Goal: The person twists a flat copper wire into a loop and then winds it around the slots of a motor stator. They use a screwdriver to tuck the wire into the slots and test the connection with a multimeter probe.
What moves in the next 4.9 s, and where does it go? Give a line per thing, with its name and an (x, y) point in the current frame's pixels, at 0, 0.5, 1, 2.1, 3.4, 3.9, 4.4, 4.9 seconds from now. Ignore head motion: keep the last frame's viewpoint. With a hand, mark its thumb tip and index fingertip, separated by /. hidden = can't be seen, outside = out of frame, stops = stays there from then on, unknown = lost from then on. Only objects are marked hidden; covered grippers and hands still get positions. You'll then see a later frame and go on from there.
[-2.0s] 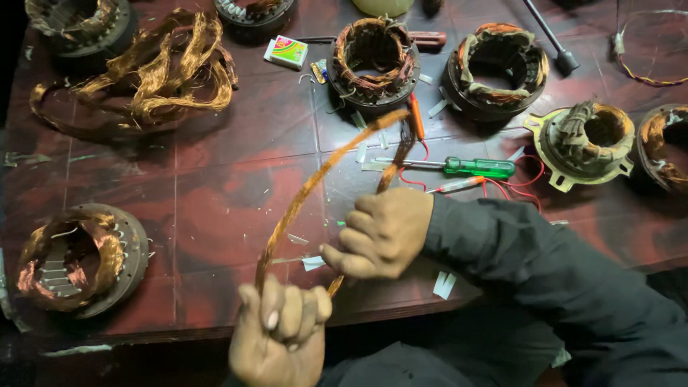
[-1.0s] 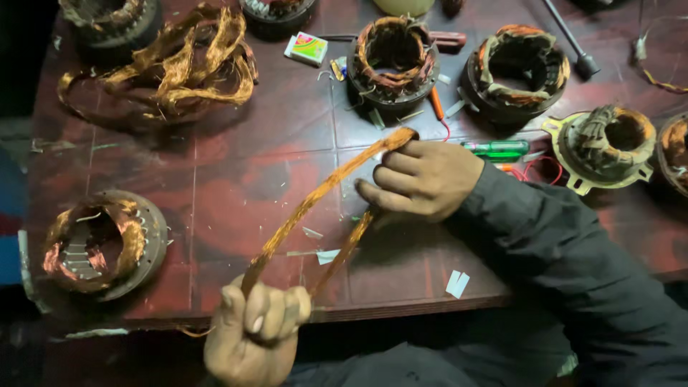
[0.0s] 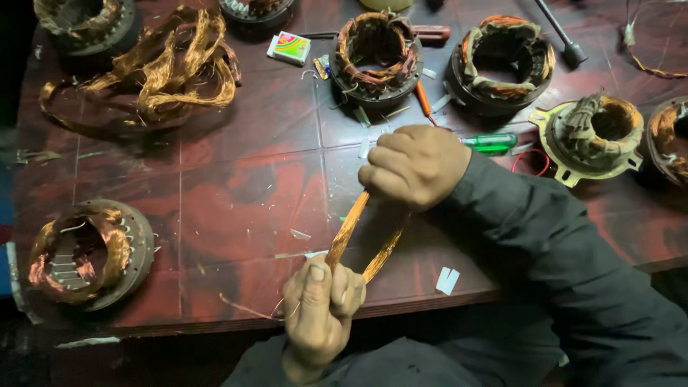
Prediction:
copper wire coil loop: (371, 228) (368, 223) (425, 221) (407, 180) (303, 111) (299, 122) (314, 121) (307, 129)
left hand: (315, 266)/(332, 298) (299, 296)/(320, 324) (447, 338)/(418, 355) (421, 341)/(387, 250) (155, 92)/(201, 116) (157, 101)/(203, 122) (142, 91)/(176, 96) (340, 183)/(329, 148)
right hand: (372, 184)/(367, 170) (385, 158)/(385, 146) (425, 77)/(410, 56) (450, 95)/(420, 77) (419, 100)/(427, 45) (377, 160)/(345, 130) (375, 149)/(371, 136) (377, 159)/(366, 140)

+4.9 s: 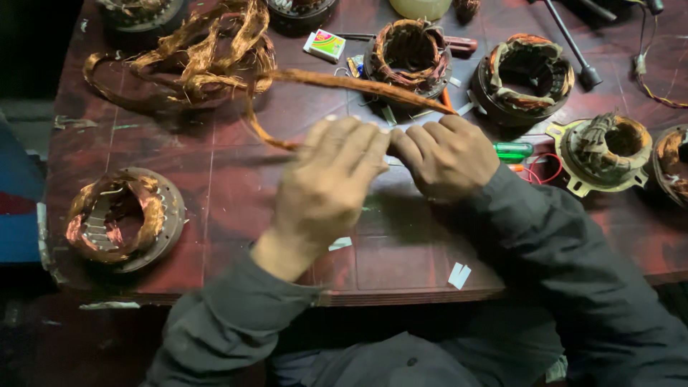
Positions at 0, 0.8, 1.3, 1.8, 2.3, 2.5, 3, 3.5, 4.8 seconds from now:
copper wire coil loop: (349, 113) (369, 119) (363, 124) (372, 120) (372, 143) (386, 174) (413, 213) (408, 213) (356, 200)
left hand: (380, 164)/(375, 130) (371, 165)/(369, 160) (386, 185)/(388, 170) (354, 169)/(340, 166) (319, 167)/(293, 166) (316, 175)/(301, 178) (337, 218)/(324, 216) (338, 210)/(323, 213) (415, 181)/(413, 173)
right hand: (407, 150)/(400, 131) (432, 167)/(422, 147) (417, 183)/(409, 163) (434, 163)/(428, 158) (436, 178)/(437, 171) (465, 204)/(455, 196) (504, 258)/(480, 239) (494, 260)/(480, 244) (434, 236)/(424, 223)

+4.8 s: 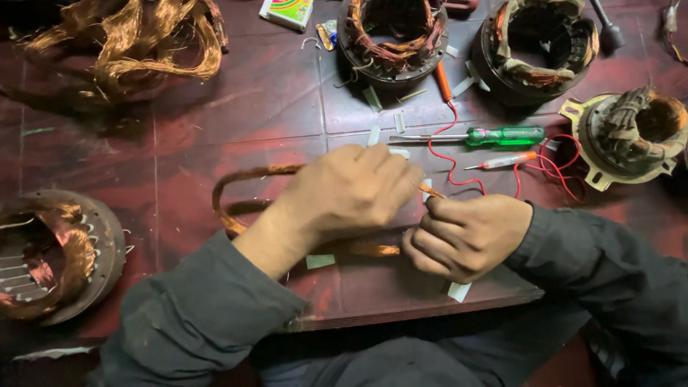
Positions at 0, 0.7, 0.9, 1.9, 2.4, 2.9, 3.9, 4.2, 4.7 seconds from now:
copper wire coil loop: (328, 212) (375, 191) (373, 187) (390, 146) (384, 156) (371, 142) (422, 136) (419, 123) (440, 79)
left hand: (398, 186)/(395, 177) (305, 129)/(309, 127) (290, 125)/(297, 125) (186, 49)/(180, 63) (70, 41)/(40, 43) (423, 241)/(424, 193) (292, 124)/(291, 73) (307, 107)/(311, 59) (304, 133)/(296, 101)
right hand: (423, 247)/(410, 233) (454, 236)/(439, 228) (454, 234)/(438, 227) (461, 203)/(462, 196) (463, 212)/(456, 202) (457, 214)/(451, 203) (583, 103)/(545, 131) (565, 79)/(540, 92) (613, 62)/(577, 101)

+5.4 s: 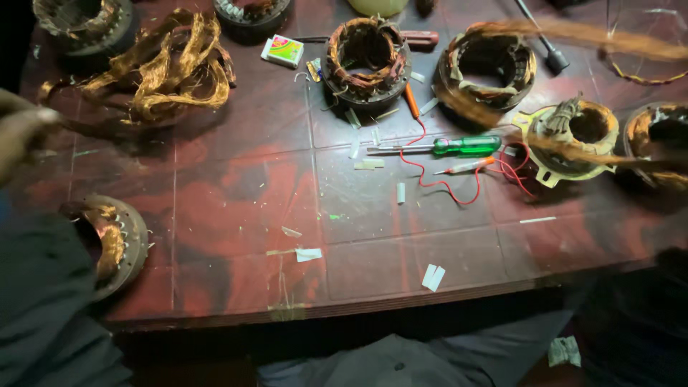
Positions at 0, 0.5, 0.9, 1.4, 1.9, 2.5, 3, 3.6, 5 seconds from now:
copper wire coil loop: (570, 95) (492, 118) (412, 195) (397, 220) (450, 244) (407, 237) (430, 201) (465, 176) (614, 98)
left hand: (106, 114)/(110, 128) (460, 283)/(450, 223) (401, 284)/(429, 275) (369, 289)/(390, 303) (361, 332)/(388, 333) (364, 327)/(387, 332) (425, 301)/(440, 281) (495, 309)/(491, 254) (391, 84)/(432, 88)
right hand: (621, 106)/(597, 126) (530, 234)/(530, 230) (408, 284)/(414, 276) (411, 316)/(410, 296) (377, 304)/(359, 280) (401, 186)/(400, 175) (420, 72)/(421, 67) (487, 44)/(476, 17) (547, 218)/(527, 198)

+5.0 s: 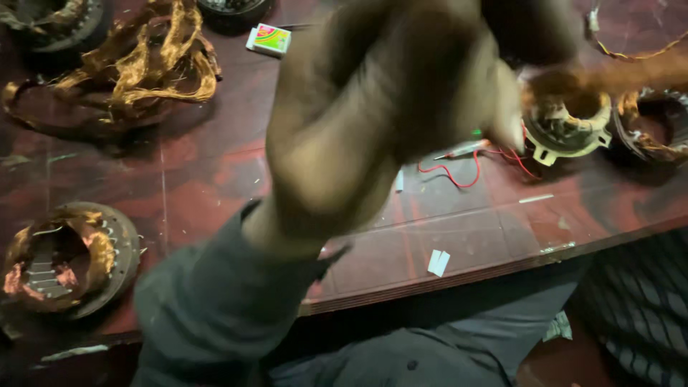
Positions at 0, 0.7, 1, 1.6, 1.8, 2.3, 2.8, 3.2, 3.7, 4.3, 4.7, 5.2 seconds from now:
copper wire coil loop: (602, 77) (363, 183) (354, 195) (373, 157) (371, 158) (349, 155) (358, 189) (377, 195) (376, 185) (402, 176) (398, 184) (386, 193)
left hand: (373, 70)/(416, 74) (258, 212)/(278, 223) (246, 221)/(274, 233) (314, 208)/(295, 181) (306, 210)/(285, 191) (278, 202)/(279, 186) (272, 230)/(247, 211) (291, 229)/(275, 218) (311, 226)/(292, 214) (316, 188)/(315, 153) (307, 212)/(307, 185) (310, 232)/(286, 238)
right hand: (538, 204)/(517, 185) (308, 251)/(284, 218) (323, 230)/(308, 207) (374, 170)/(355, 149) (374, 174)/(356, 156) (407, 153)/(390, 139) (473, 176)/(463, 163) (502, 180)/(472, 164) (354, 204)/(319, 165) (355, 199)/(331, 170) (353, 200)/(332, 175) (368, 194)/(364, 178)

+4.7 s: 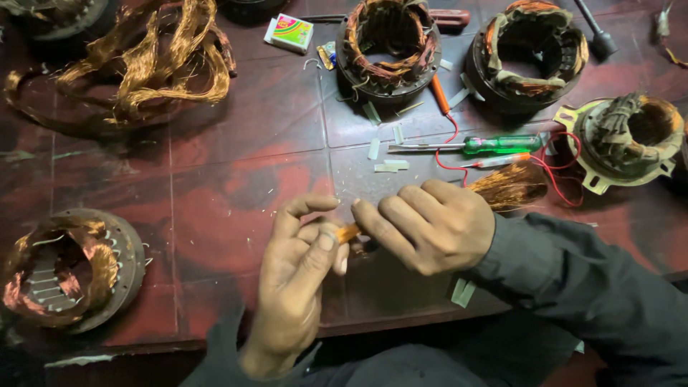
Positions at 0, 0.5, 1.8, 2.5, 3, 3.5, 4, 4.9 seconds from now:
copper wire coil loop: (435, 210) (422, 220) (399, 225) (379, 257) (432, 231) (398, 249) (365, 272) (391, 260)
left hand: (330, 236)/(331, 204) (333, 259)/(306, 268) (252, 259)/(256, 260) (242, 276)/(245, 260) (294, 268)/(296, 239) (278, 287)/(274, 255) (213, 305)/(200, 275) (275, 274)/(281, 251)
right hand: (382, 223)/(361, 196) (400, 218)/(397, 201) (358, 286)/(349, 265) (452, 245)/(433, 228) (350, 293)/(335, 249) (399, 262)/(397, 229) (456, 227)/(470, 193) (488, 239)/(472, 220)

